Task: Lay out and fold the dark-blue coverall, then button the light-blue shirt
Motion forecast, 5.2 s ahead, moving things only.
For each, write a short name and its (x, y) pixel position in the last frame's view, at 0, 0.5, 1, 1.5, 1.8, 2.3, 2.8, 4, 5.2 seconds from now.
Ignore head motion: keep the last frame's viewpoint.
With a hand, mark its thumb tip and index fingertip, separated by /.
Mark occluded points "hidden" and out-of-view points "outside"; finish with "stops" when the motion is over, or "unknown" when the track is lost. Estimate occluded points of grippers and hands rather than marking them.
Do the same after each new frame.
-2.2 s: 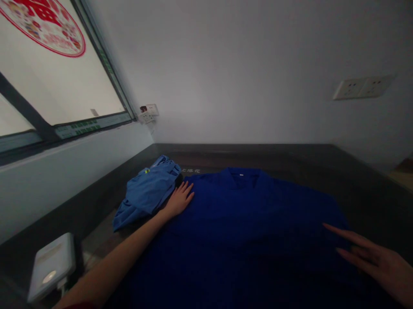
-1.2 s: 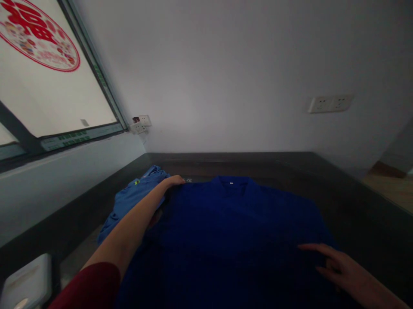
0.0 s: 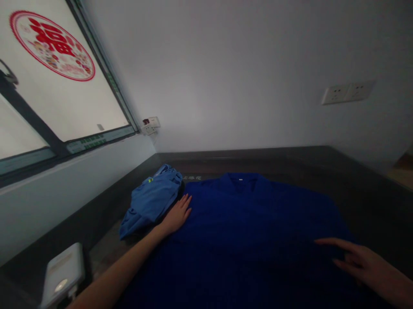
dark-blue coverall top: (242, 245) (242, 245) (232, 247) (231, 234) (230, 237) (231, 238) (227, 237) (245, 255) (245, 255)
left hand: (191, 209)/(192, 198) (182, 207)/(182, 196) (161, 234)/(171, 220) (157, 230)/(166, 219) (156, 231)/(164, 225) (155, 232)/(162, 228) (155, 221)/(156, 221) (176, 242)/(180, 223) (194, 206)/(197, 196)
right hand: (328, 254)/(319, 244) (334, 239)/(328, 234) (194, 195)/(193, 194) (182, 184)/(186, 181) (182, 184)/(185, 181) (184, 182)/(184, 181) (182, 175)/(186, 173) (170, 204)/(177, 192) (296, 239)/(295, 218)

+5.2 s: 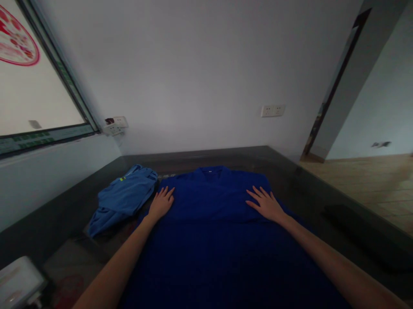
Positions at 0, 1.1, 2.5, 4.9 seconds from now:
dark-blue coverall top: (216, 227) (216, 227) (208, 217) (265, 230)
left hand: (172, 195)/(174, 188) (174, 187)/(175, 179) (116, 273)/(113, 276) unknown
right hand: (246, 201)/(247, 190) (243, 193)/(244, 184) (147, 190)/(159, 183) (262, 183)/(257, 175)

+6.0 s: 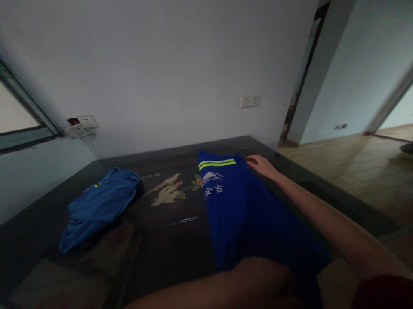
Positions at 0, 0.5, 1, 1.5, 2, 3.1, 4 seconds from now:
dark-blue coverall top: (252, 220) (246, 224) (233, 223) (209, 219) (209, 224) (207, 220) (209, 228)
left hand: outside/(297, 303) (203, 178)/(203, 179) (197, 173)/(194, 172) (178, 170)/(174, 166) (166, 202)/(168, 201) (176, 273)/(173, 261) outside
right hand: (249, 164)/(247, 161) (285, 227)/(294, 237) (258, 207)/(256, 207) (233, 194)/(233, 188) (240, 253)/(221, 245) (243, 224)/(232, 217) (275, 265)/(243, 251)

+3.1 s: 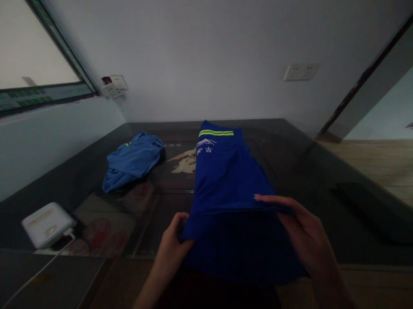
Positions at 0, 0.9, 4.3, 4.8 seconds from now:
dark-blue coverall top: (231, 196) (229, 203) (226, 208) (228, 209)
left hand: (194, 233)/(192, 222) (167, 265)/(171, 267) unknown
right hand: (275, 209)/(262, 199) (295, 255)/(263, 233) (297, 269)/(285, 261) (295, 278)/(287, 274)

